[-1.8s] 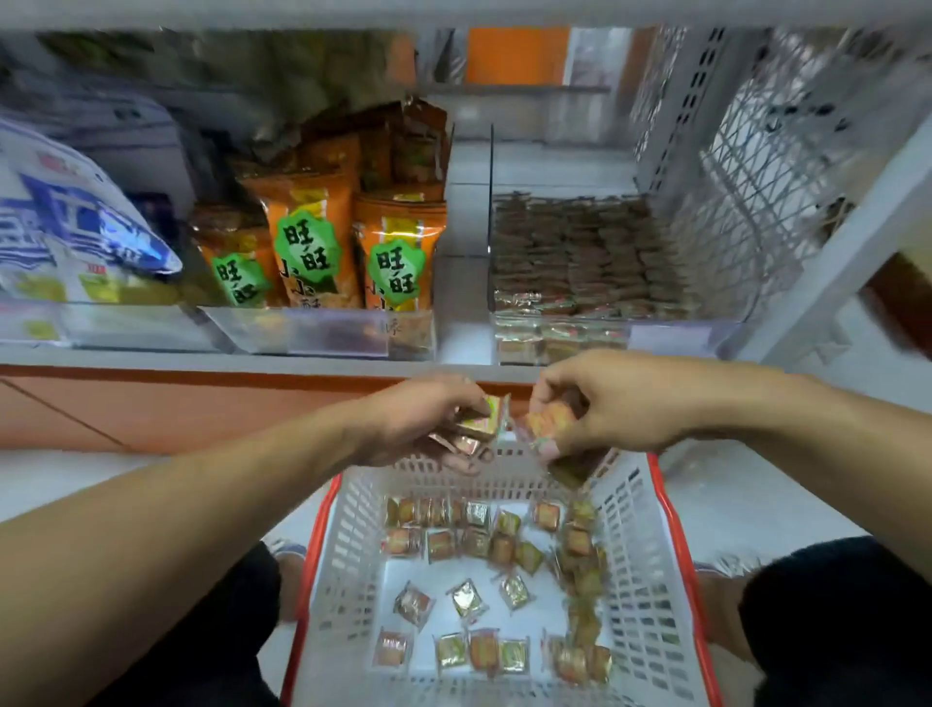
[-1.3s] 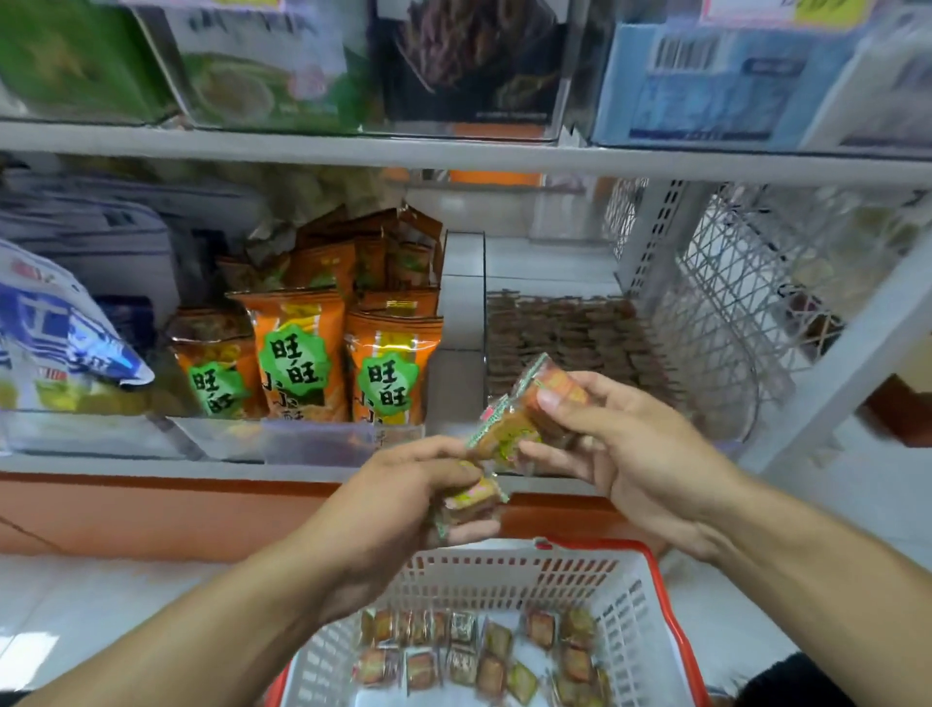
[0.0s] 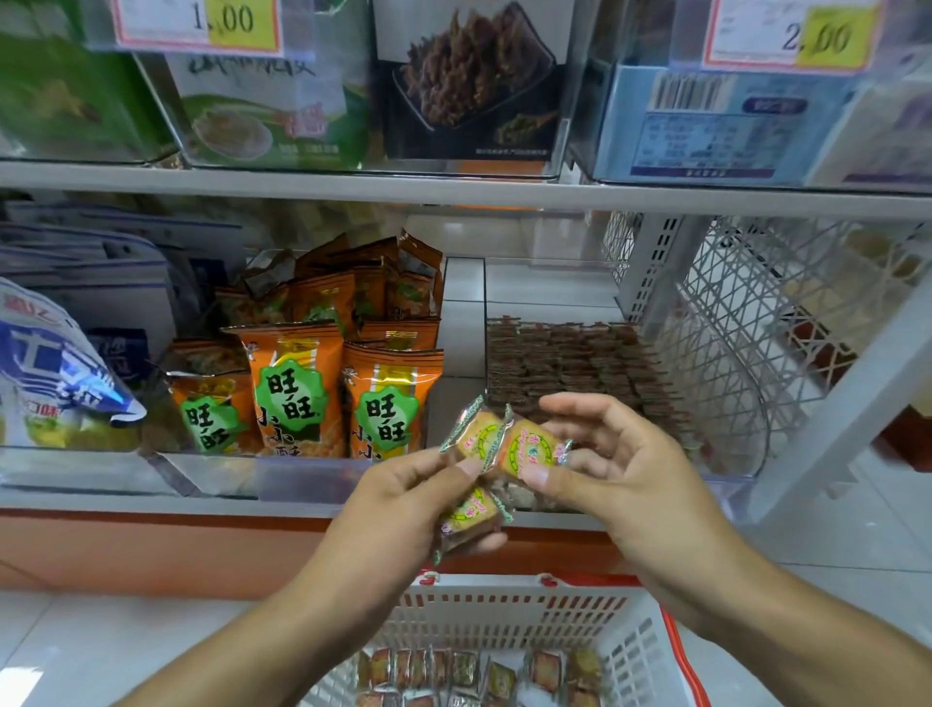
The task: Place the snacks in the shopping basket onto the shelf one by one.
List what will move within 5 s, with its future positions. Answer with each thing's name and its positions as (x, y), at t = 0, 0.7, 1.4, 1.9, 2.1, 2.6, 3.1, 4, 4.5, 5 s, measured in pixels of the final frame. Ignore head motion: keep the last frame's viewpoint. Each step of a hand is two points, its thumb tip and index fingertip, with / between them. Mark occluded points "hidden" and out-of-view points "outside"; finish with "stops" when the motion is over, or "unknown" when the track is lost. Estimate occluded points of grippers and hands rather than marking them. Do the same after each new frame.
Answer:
bunch of small wrapped biscuits: (517, 446) (544, 556) hidden hidden hidden hidden hidden hidden hidden hidden
bunch of small wrapped biscuits: (470, 515) (479, 595) (533, 513) (534, 504) (532, 497) (537, 460) (540, 424) (556, 425) (559, 437) (558, 411)
left hand: (478, 463)/(503, 470) (530, 539)/(514, 578) (544, 494)/(563, 478) (545, 484)/(547, 459) (543, 474)/(542, 451) (523, 452)/(546, 406) (504, 430)/(511, 382) (534, 447)/(520, 407) (532, 403)/(549, 413) (551, 439)/(528, 373)
right hand: (525, 484)/(541, 410) (546, 573)/(505, 494) (699, 444)/(682, 440) (696, 441)/(688, 444) (703, 446)/(691, 446) (533, 448)/(538, 436) (573, 447)/(555, 419) (591, 446)/(579, 400) (576, 468)/(563, 389) (568, 447)/(562, 400)

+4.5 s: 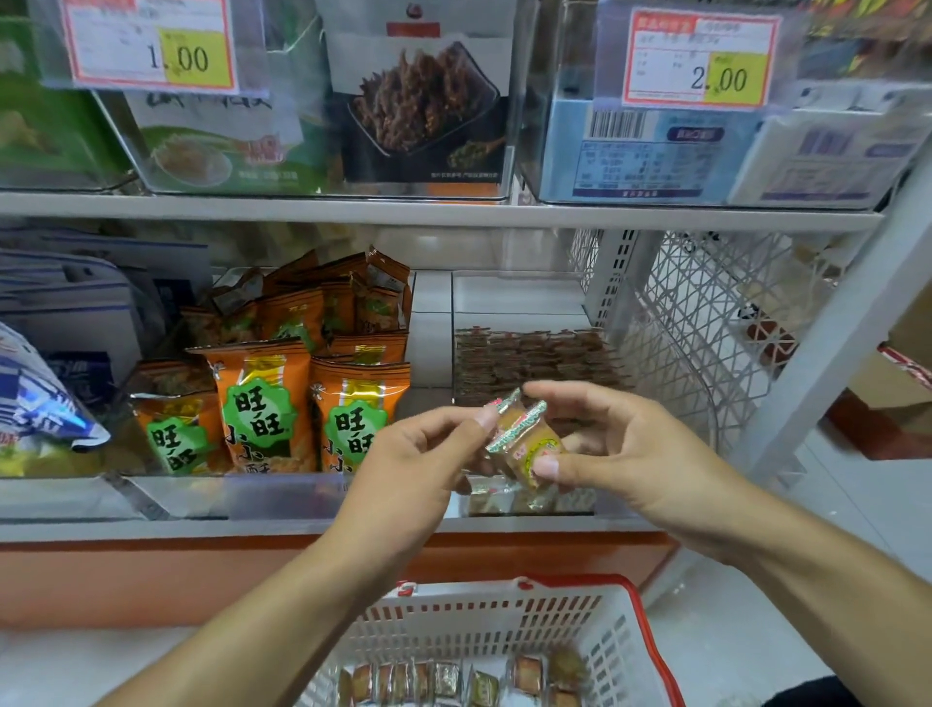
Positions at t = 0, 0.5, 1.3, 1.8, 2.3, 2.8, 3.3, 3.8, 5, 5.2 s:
bunch of small wrapped biscuits: (521, 442) (523, 417) (477, 325) stops
bunch of small wrapped biscuits: outside outside outside outside outside outside outside outside (540, 561) (528, 481)
bunch of small wrapped biscuits: (417, 683) (417, 683) (417, 683) (417, 683) (417, 683) (417, 683) (419, 644) (440, 660) (445, 599) (473, 506)
left hand: (491, 410)/(510, 419) (514, 445)/(492, 381) (552, 536)/(550, 424) (553, 562)/(566, 456) outside/(440, 678) outside outside/(425, 661) outside/(455, 694) (459, 565)/(476, 566) (487, 510)/(529, 460)
right hand: (537, 470)/(524, 396) (532, 451)/(525, 407) (490, 322)/(494, 305) (480, 325)/(480, 308) (467, 535)/(452, 547) outside/(457, 682) outside/(454, 701) outside/(471, 699) (491, 550)/(503, 522) (497, 426)/(505, 454)

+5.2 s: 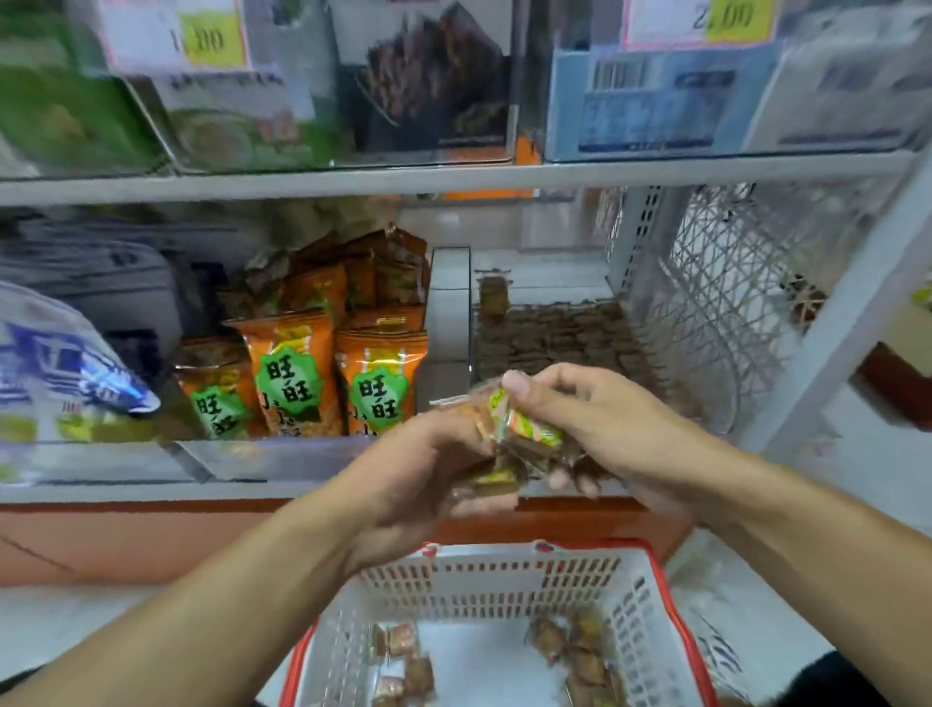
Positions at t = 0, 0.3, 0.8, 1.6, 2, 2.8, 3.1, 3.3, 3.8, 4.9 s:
bunch of small wrapped biscuits: (530, 426) (543, 405) (525, 401) (549, 393) (553, 405) (543, 330) (507, 315) (495, 296) (492, 295) (475, 307)
bunch of small wrapped biscuits: (481, 452) (491, 424) (461, 417) (472, 421) (474, 421) (458, 392) (473, 379) (471, 378) (468, 383) (483, 406)
left hand: (501, 465)/(542, 419) (517, 437)/(535, 398) (481, 386)/(503, 380) (481, 406)/(499, 399) (488, 393)/(505, 372) (500, 387)/(490, 359) (521, 375)/(482, 318) (514, 371)/(479, 326) (512, 366)/(483, 341) (451, 337)/(498, 376)
right hand: (504, 380)/(517, 412) (528, 352)/(501, 386) (525, 436)/(477, 380) (551, 427)/(506, 406) (561, 434)/(507, 395) (533, 343)/(544, 307) (518, 336)/(502, 299) (508, 316)/(499, 291) (492, 310)/(505, 276) (535, 394)/(510, 380)

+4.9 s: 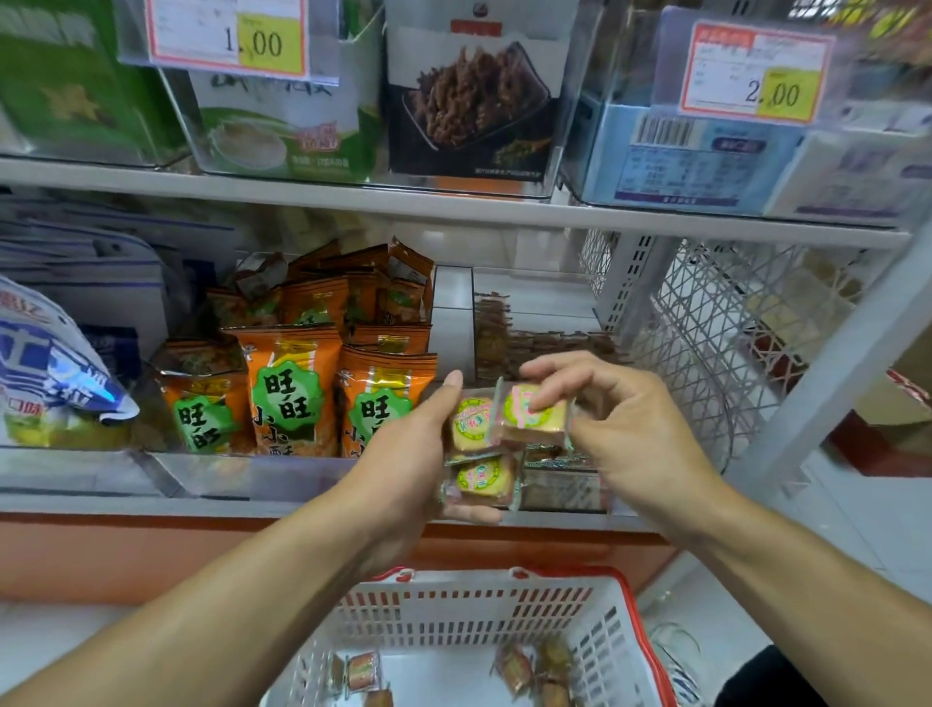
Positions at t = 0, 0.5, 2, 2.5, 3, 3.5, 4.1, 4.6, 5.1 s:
bunch of small wrapped biscuits: (495, 437) (486, 445) (525, 454) (524, 431) (503, 350) (494, 364) stops
left hand: (465, 364)/(509, 406) (498, 414)/(510, 413) (477, 480)/(503, 384) (526, 458)/(506, 364) (532, 448)/(485, 346) (530, 447)/(476, 352) (487, 583)/(459, 480) outside outside
right hand: (547, 427)/(533, 414) (534, 418)/(516, 374) (546, 472)/(520, 420) (519, 478)/(522, 408) (494, 369)/(505, 328) (510, 358)/(519, 315) (524, 461)/(511, 465) outside outside

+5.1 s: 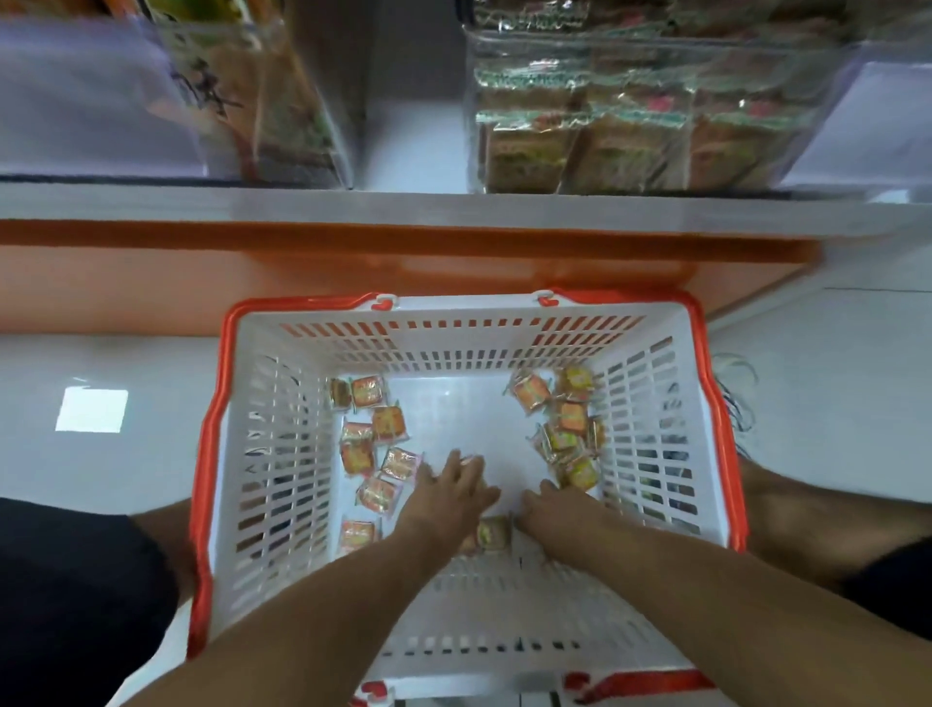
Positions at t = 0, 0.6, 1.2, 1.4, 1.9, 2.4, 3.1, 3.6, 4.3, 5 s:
bunch of small wrapped biscuits: (542, 536) (549, 524) hidden hidden hidden hidden hidden hidden hidden outside
bunch of small wrapped biscuits: (459, 503) (462, 464) (474, 327) (499, 154) hidden (422, 46) hidden (610, 308) hidden hidden
left hand: (462, 525)/(491, 478) (436, 494)/(456, 484) (532, 252)/(569, 304) unknown
right hand: (543, 521)/(522, 508) (555, 532)/(536, 517) (558, 310)/(491, 127) unknown

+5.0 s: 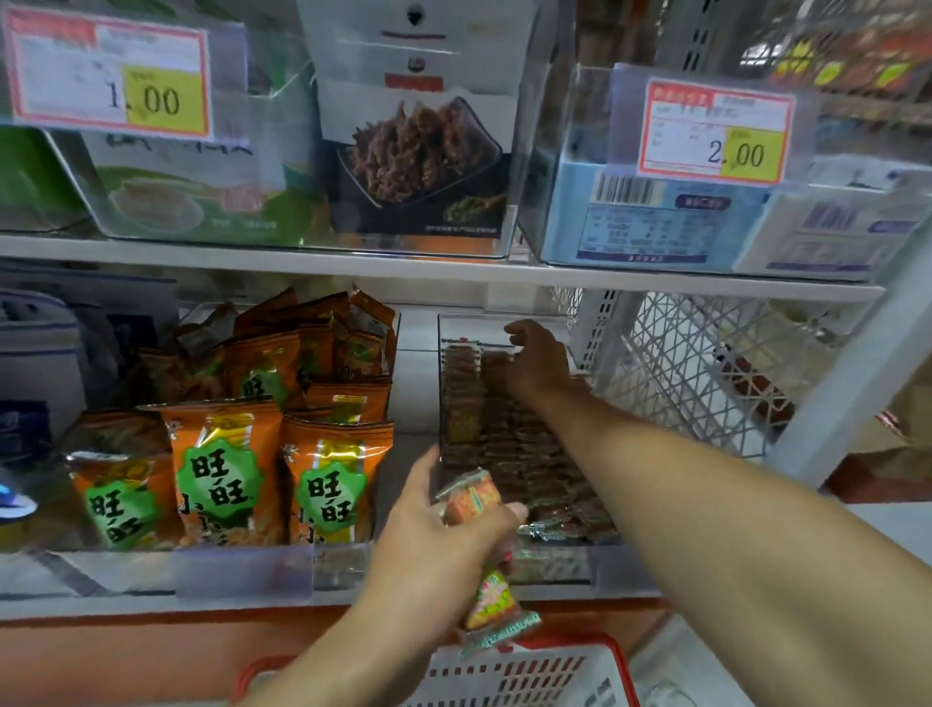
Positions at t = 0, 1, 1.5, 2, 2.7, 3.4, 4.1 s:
bunch of small wrapped biscuits: (484, 554) (434, 573) (473, 567) (494, 654) (514, 538) (486, 586) (487, 563)
left hand: (521, 497)/(452, 447) (475, 508)/(473, 541) (412, 498)/(468, 514) (535, 584)/(511, 637) (481, 564)/(467, 541) (446, 502)/(503, 554) (459, 568)/(441, 531)
right hand: (503, 368)/(507, 331) (414, 659)/(465, 600) (527, 602)/(504, 545) (511, 686)/(479, 584) (573, 552)/(580, 508) (516, 620)/(492, 528) (521, 608)/(511, 539)

